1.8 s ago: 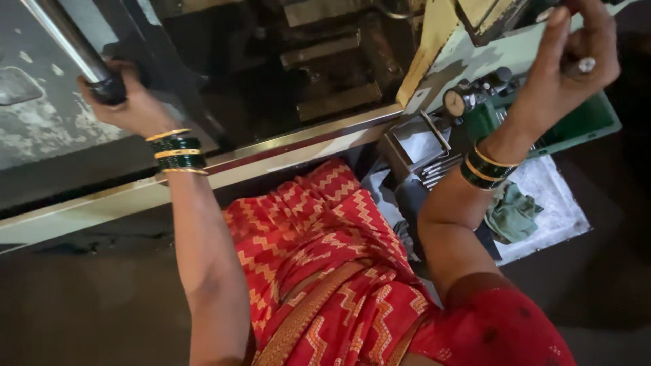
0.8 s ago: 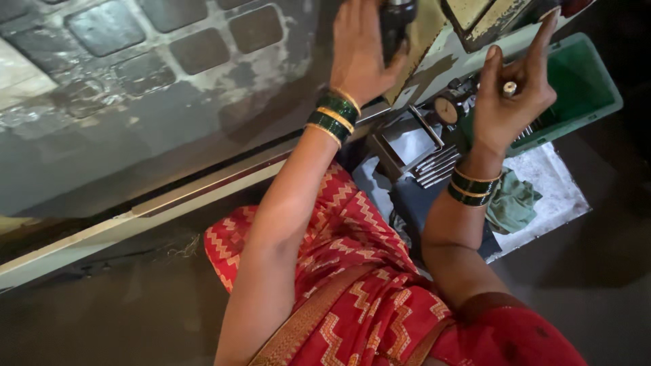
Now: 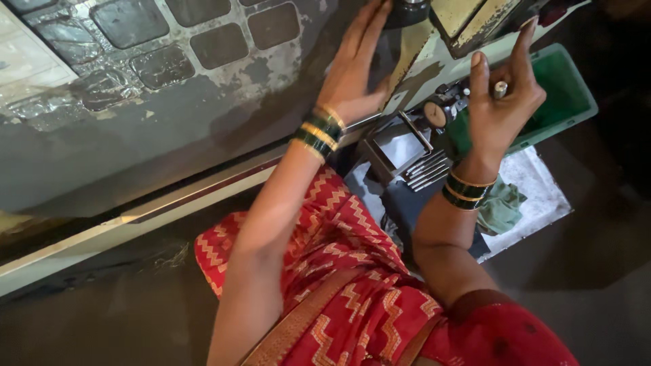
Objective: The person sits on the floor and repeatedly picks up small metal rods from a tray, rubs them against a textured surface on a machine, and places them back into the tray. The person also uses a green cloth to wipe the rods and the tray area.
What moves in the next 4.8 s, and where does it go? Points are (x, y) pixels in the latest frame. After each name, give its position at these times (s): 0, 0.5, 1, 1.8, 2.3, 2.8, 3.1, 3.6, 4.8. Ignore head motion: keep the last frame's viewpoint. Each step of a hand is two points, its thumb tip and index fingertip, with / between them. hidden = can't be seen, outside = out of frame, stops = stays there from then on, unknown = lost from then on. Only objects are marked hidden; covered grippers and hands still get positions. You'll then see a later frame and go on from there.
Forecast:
small steel rod: (499, 89) (507, 91) (520, 85) (418, 125) (421, 126) (430, 124) (431, 122) (440, 121) (435, 152)
left hand: (385, 78)/(384, 17) (338, 219)/(340, 212) (311, 241)/(316, 227) (305, 234)/(311, 225) (301, 228)/(309, 222) (299, 227)/(308, 222) (302, 222)/(309, 215) (281, 151)/(267, 130) unknown
right hand: (479, 54)/(531, 26) (478, 58)/(528, 26) (482, 60)/(522, 27) (414, 133)/(411, 141) (422, 133)/(424, 146) (428, 122)/(426, 125) (429, 117)/(431, 118) (433, 117)/(439, 119) (421, 157)/(424, 165)

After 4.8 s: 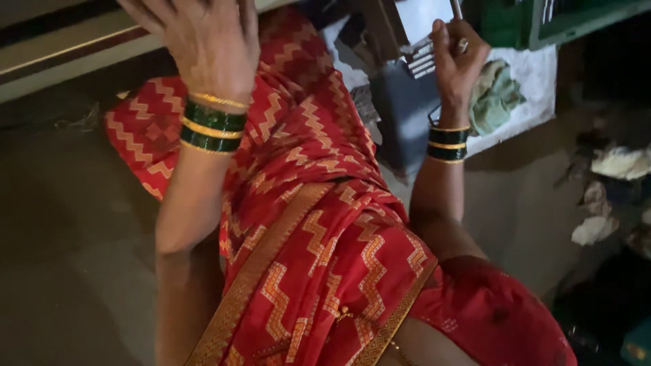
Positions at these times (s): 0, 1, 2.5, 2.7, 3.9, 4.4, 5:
small steel rod: (459, 20) hidden (267, 72) (244, 67) (185, 87) (198, 86) (271, 84)
flat metal snap gauge: hidden (442, 118) (235, 77) (222, 79) (197, 80) (194, 90) (192, 81)
right hand: (439, 25)/(437, 38) (437, 118)/(442, 112) (264, 90)/(260, 82) (245, 90)/(244, 71) (214, 86)/(196, 78) (219, 93)/(214, 74) (251, 105)/(267, 94)

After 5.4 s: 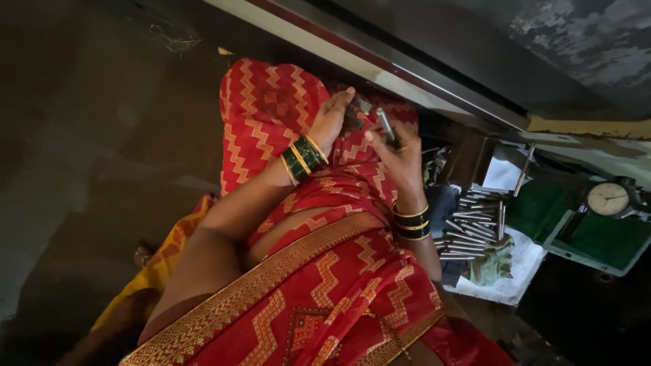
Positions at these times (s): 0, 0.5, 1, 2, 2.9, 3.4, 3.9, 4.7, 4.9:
small steel rod: (387, 127) (380, 127) (390, 131) (483, 246) hidden hidden hidden hidden hidden
flat metal snap gauge: (356, 112) (356, 116) (367, 133) (469, 243) (483, 253) (483, 253) (483, 253) (467, 252) (465, 254)
left hand: (350, 89)/(359, 102) (352, 95)/(358, 111) (367, 112)/(374, 124) (409, 200)/(408, 202) (412, 194)/(412, 197) (419, 189)/(420, 193) (430, 194)/(429, 199) (406, 195)/(408, 200) (403, 197)/(406, 203)
right hand: (367, 134)/(374, 132) (368, 136)/(378, 138) (374, 138)/(385, 130) (472, 240)/(468, 242) unknown

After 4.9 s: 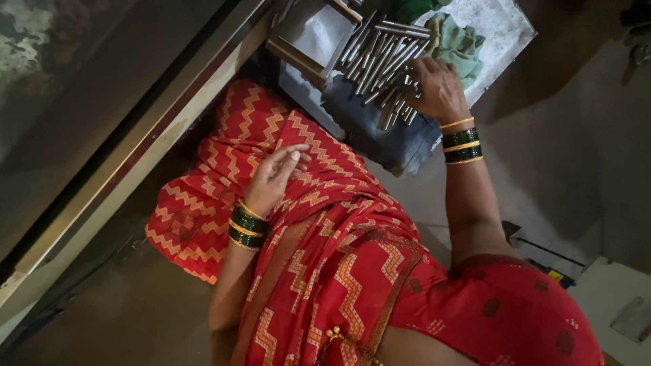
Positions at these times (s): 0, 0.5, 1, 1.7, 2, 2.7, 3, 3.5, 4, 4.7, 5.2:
flat metal snap gauge: (413, 81) (428, 73) hidden hidden hidden hidden hidden hidden hidden hidden hidden
small bunch of steel rods: (404, 29) (404, 29) (404, 29) (401, 27) (400, 29) (400, 29) (402, 30) (402, 34) (373, 35) (367, 37) (367, 37)
left hand: (295, 156)/(308, 148) (311, 158)/(322, 150) (306, 152)/(318, 145) (292, 152)/(304, 144) (293, 152)/(305, 144) (292, 153)/(304, 145) (293, 152)/(305, 143) (295, 150)/(306, 143) (299, 151)/(310, 143) (298, 151)/(310, 144) (294, 150)/(305, 143)
right hand: (406, 93)/(415, 62) (415, 71)/(420, 61) (399, 67)/(405, 60) (400, 49)/(406, 43) (404, 47)/(408, 40) (410, 42)/(410, 23) (411, 39)/(412, 23) (410, 40)/(412, 33) (385, 49)/(376, 43) (401, 53)/(409, 39) (401, 53)/(402, 38)

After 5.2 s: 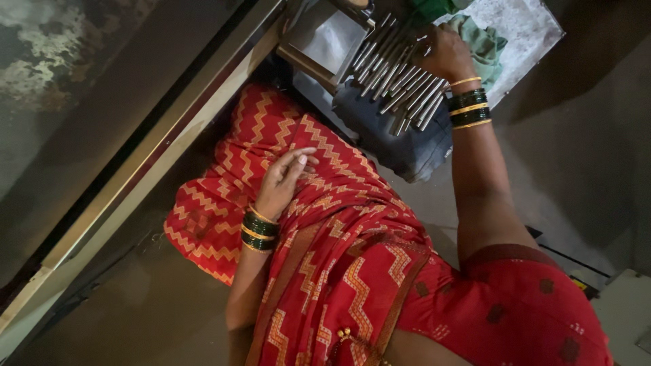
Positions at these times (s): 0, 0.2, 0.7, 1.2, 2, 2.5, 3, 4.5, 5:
green cloth: (479, 50) (479, 50) (479, 50) (467, 46) (463, 56) (458, 62) (529, 38) (384, 65) (495, 34)
left hand: (302, 158)/(314, 150) (300, 157)/(312, 150) (300, 157)/(312, 149) (299, 158)/(311, 150) (298, 158)/(310, 151) (302, 159)/(314, 151) (300, 155)/(311, 143) (342, 159)/(385, 137) (366, 161)/(382, 155)
right hand: (417, 55)/(418, 38) (420, 55)/(419, 44) (412, 67)/(411, 61) (448, 46)/(452, 34) (482, 21)/(489, 5) (473, 33)/(481, 38) outside/(599, 18) (404, 69)/(403, 56) (496, 29)/(518, 16)

